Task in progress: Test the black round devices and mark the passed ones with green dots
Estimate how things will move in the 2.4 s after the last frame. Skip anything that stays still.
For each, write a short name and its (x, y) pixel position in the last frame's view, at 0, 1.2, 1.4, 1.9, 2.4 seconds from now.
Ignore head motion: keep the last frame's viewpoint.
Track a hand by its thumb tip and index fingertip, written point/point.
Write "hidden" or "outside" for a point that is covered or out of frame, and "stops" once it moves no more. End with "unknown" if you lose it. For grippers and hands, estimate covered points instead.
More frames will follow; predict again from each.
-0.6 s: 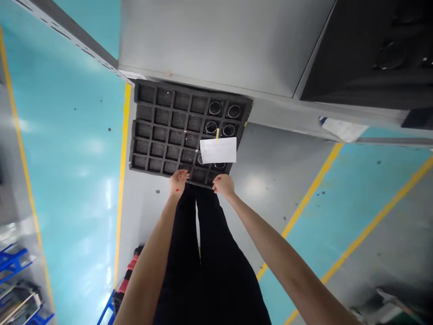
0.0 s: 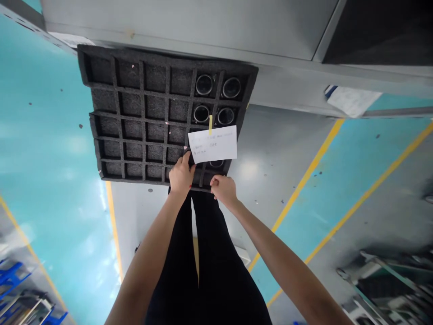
black round device: (193, 158) (187, 169) (189, 172) (187, 163) (191, 158)
left hand: (193, 166)/(192, 154) (191, 171)/(186, 171) (192, 173)/(187, 174) (186, 169)/(181, 168) (188, 162)/(185, 161)

